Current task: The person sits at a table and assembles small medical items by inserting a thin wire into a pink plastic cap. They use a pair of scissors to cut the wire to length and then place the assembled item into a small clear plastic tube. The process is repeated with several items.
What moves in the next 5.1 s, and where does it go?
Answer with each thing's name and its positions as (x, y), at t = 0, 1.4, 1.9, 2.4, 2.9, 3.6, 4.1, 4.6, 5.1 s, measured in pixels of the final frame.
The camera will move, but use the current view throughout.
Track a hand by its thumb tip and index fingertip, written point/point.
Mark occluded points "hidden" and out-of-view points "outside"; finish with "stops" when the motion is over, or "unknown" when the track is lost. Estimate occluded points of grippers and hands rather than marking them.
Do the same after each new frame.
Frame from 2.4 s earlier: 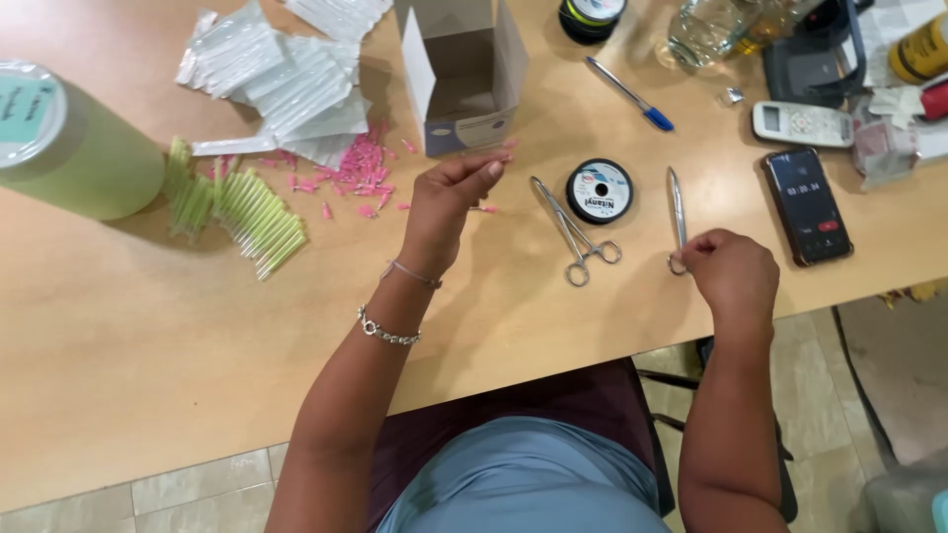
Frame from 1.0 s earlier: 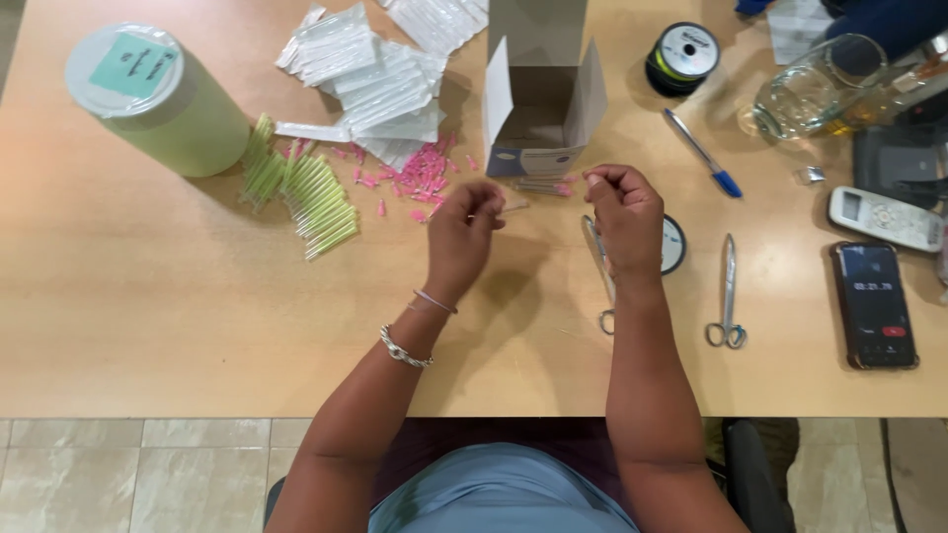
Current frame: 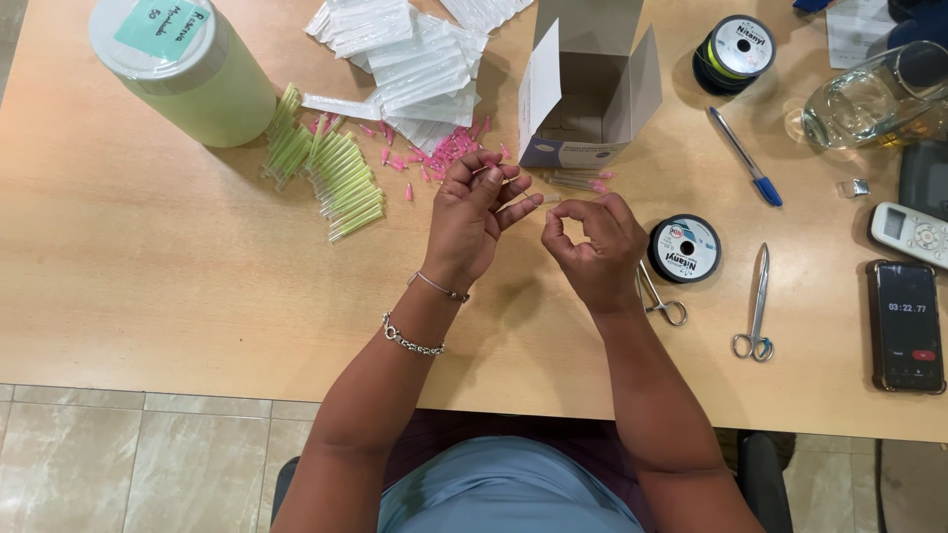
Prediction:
needle with pink hub: (498, 175) (508, 181) (491, 173) (542, 215) (553, 226) (551, 242) stops
thin nylon thread piece: (545, 212) (533, 212) (527, 218) (554, 207) (587, 191) (565, 183) (568, 219) (574, 202) (561, 311)
left hand: (494, 171)/(496, 158) (500, 175)/(492, 148) (474, 161)/(466, 136) (539, 206)/(531, 171) (551, 223)/(557, 208) stops
right hand: (555, 208)/(552, 209) (535, 215)/(571, 192) (532, 219)/(552, 210) (559, 204)/(567, 189) (679, 166)/(676, 170) (560, 211)/(564, 195) (561, 213)/(567, 203) (641, 173)/(655, 159) (620, 176)/(620, 179)

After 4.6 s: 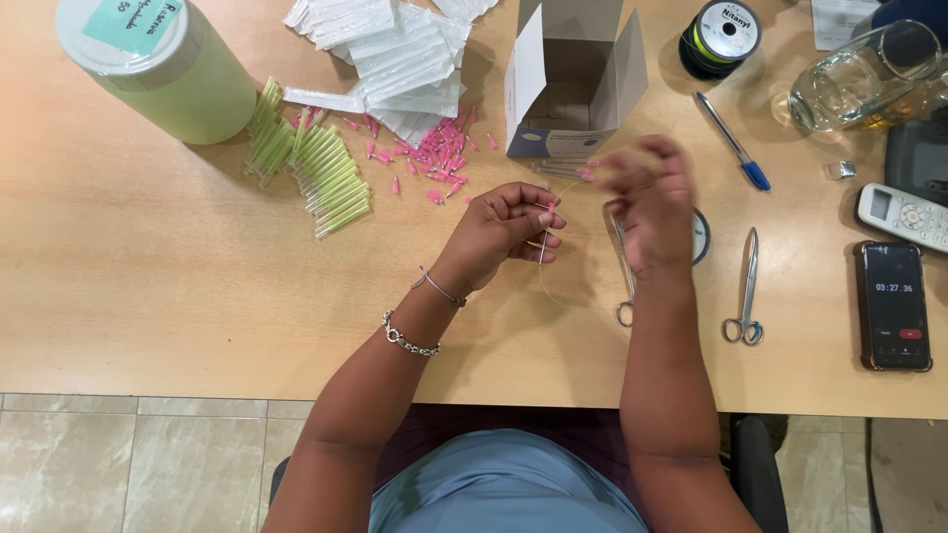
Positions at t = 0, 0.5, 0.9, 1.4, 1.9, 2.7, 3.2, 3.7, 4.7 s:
curved steel forceps: (622, 266) (622, 266) (622, 266) (622, 266) (622, 266) (622, 266) (622, 266) (622, 266) (654, 281)
needle with pink hub: (545, 234) (544, 234) (545, 233) (544, 234) (545, 235) (546, 235) (443, 156) (504, 175) (566, 191)
thin nylon thread piece: (566, 190) (556, 299) (560, 301) (550, 292) (549, 286) (552, 283) (477, 198) (545, 178) (497, 168)
left hand: (547, 216)/(552, 203) (548, 217)/(552, 202) (550, 216)/(555, 202) (549, 216)/(554, 202) (548, 216)/(553, 202) (548, 218)/(555, 203) (431, 144)/(432, 133) (493, 176)/(484, 166) (540, 201)/(533, 192)
right hand: (632, 157)/(646, 143) (611, 161)/(612, 165) (556, 200)/(559, 186) (557, 200)/(560, 192) (562, 198)/(562, 190) (568, 193)/(569, 190) (549, 231)/(543, 216) (562, 212)/(567, 189) (640, 313)/(672, 296)

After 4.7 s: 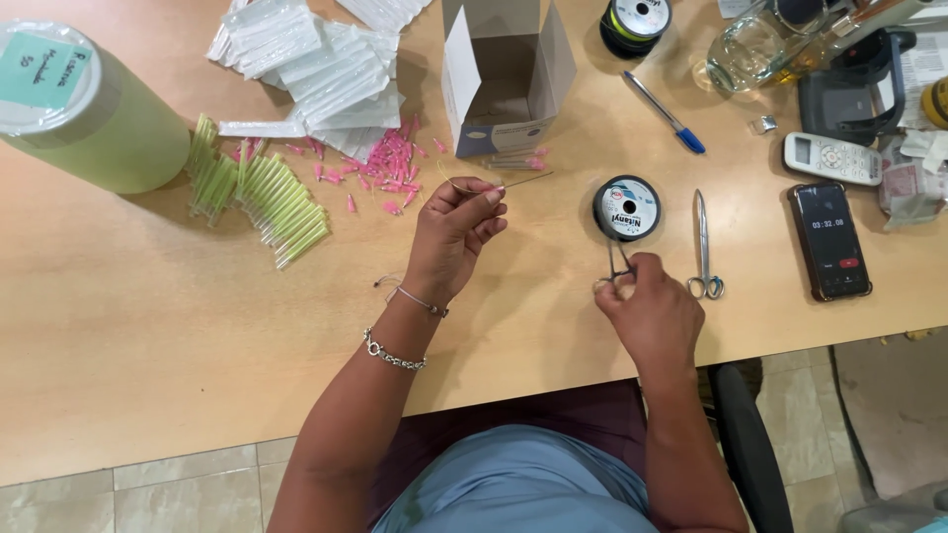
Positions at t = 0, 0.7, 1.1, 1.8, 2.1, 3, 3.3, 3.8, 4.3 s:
curved steel forceps: (616, 255) (525, 247) (524, 243) stops
left hand: (495, 196)/(487, 188) (507, 203)/(500, 198) (504, 201)/(496, 196) (500, 198)/(502, 197) (500, 199)/(502, 198) (507, 197)/(506, 199) (493, 196)/(502, 201) (490, 195)/(492, 201) (494, 199)/(502, 203)
right hand: (609, 288)/(635, 266) (504, 299)/(509, 284) (502, 287)/(515, 294) (497, 286)/(515, 295) (496, 289)/(515, 295) (497, 284)/(515, 294) (498, 284)/(513, 296) (489, 283)/(504, 296) (497, 295)/(510, 312)

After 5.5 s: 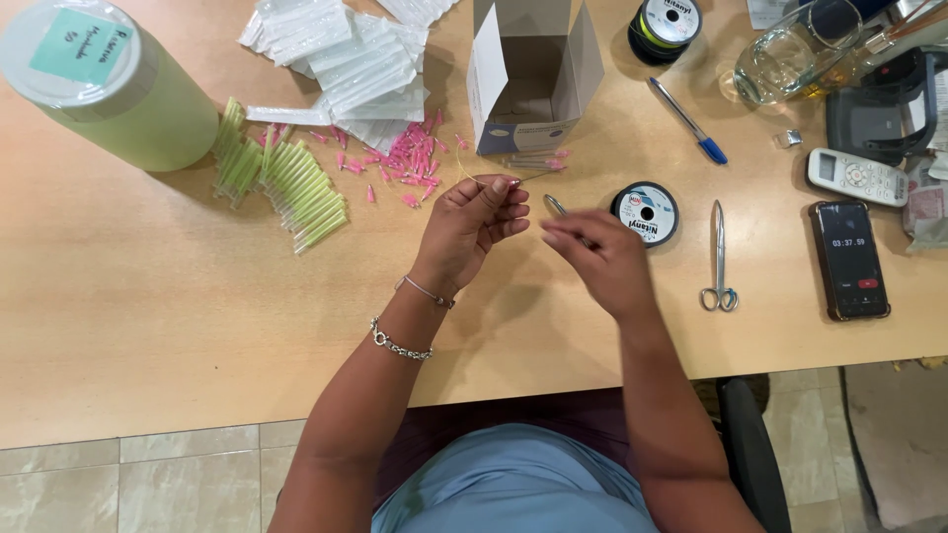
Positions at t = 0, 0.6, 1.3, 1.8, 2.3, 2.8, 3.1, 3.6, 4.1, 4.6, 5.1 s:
needle with pink hub: (523, 179) (509, 175) (717, 121) (763, 139) (567, 154) (514, 188) (516, 192) (530, 201) (530, 205) stops
thin nylon thread piece: (462, 160) (451, 152) (731, 120) (777, 140) (558, 154) (519, 186) (524, 188) (535, 183) (534, 189) (541, 178) (541, 167)
left hand: (501, 180)/(513, 182) (501, 177)/(506, 182) (442, 143)/(438, 158) (29, 174)/(7, 169) (391, 163)/(393, 162) (512, 203)/(508, 191) (505, 203)/(507, 196) (521, 217)/(520, 206) stops
right hand: (542, 234)/(548, 220) (518, 171)/(517, 166) (712, 124)/(709, 129) (741, 129)/(738, 134) (582, 149)/(581, 145) (527, 187)/(530, 187) (524, 188)/(526, 174) (545, 174)/(539, 176) (544, 179)/(542, 183) (541, 183)/(539, 188) (541, 187)/(540, 190)

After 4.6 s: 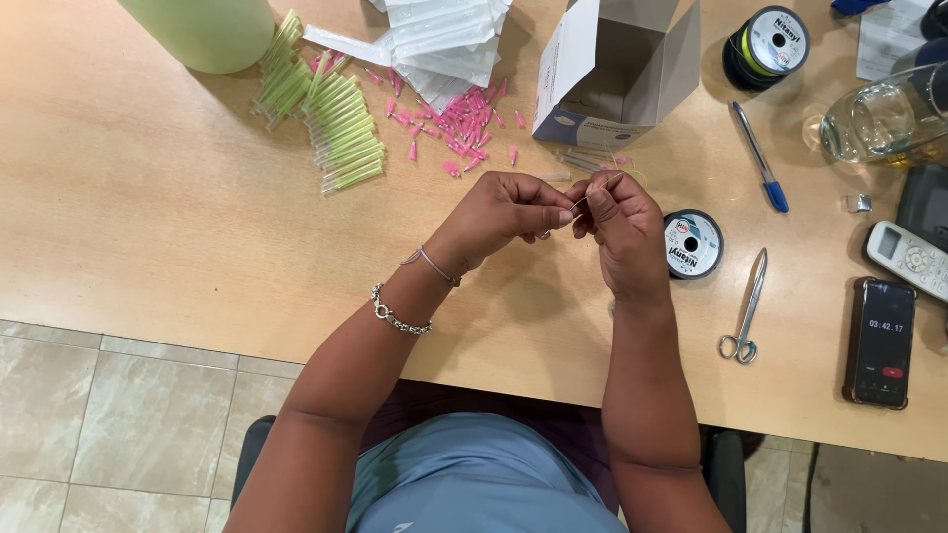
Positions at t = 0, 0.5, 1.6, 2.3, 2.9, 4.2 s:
curved steel forceps: (656, 291) (656, 291) (656, 291) (656, 291) (618, 289) (606, 279)
needle with pink hub: (576, 213) (576, 211) (574, 210) (570, 198) (570, 181) (600, 247)
thin nylon thread piece: (595, 181) (599, 170) (598, 170) (590, 165) (599, 154) (620, 187)
left hand: (568, 220)/(570, 207) (568, 222)/(570, 208) (567, 221)/(570, 207) (566, 207)/(564, 199) (568, 200)/(564, 193) (589, 246)/(599, 236)
right hand: (594, 186)/(590, 191) (592, 190)/(589, 193) (590, 191)/(585, 194) (602, 237)/(606, 224) (620, 329)/(638, 297) (634, 356)/(555, 322)

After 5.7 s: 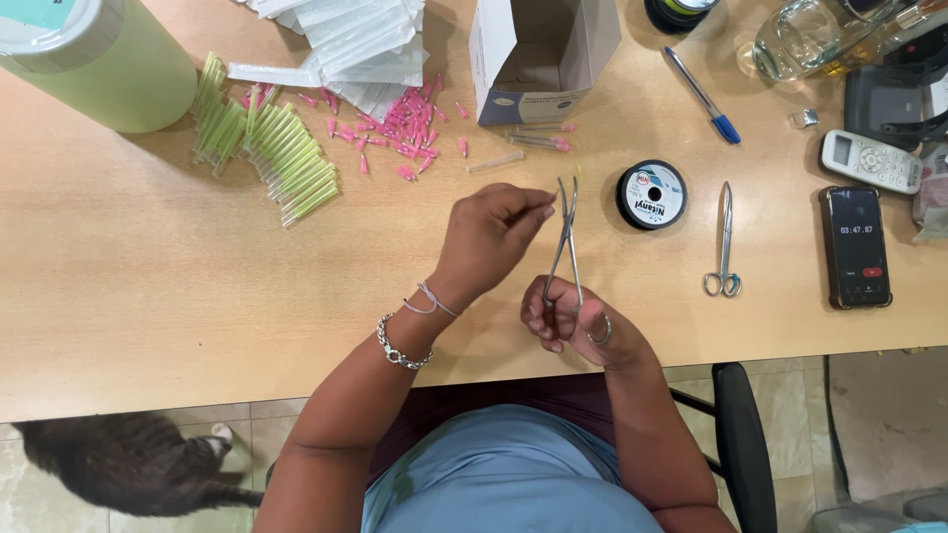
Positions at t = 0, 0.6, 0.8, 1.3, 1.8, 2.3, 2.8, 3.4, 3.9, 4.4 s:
curved steel forceps: (569, 249) (572, 245) (569, 243) (566, 243) (565, 242) (566, 248) (565, 242) (562, 244) (566, 245) (571, 272)
needle with pink hub: (555, 200) (563, 210) (562, 214) (560, 212) (558, 211) (551, 197) (558, 211) (557, 211) (553, 204) (552, 221)
thin nylon thread piece: (578, 172) (604, 199) (600, 201) (590, 202) (577, 206) (571, 188) (580, 198) (574, 203) (571, 197) (567, 219)
right hand: (605, 308)/(532, 313) (626, 299)/(536, 308) (627, 296)/(537, 308) (617, 289)/(540, 310) (586, 282)/(561, 312) (619, 282)/(529, 304) (623, 288)/(529, 304) (601, 287)/(541, 310) (603, 297)/(533, 309) (553, 330)/(563, 330)

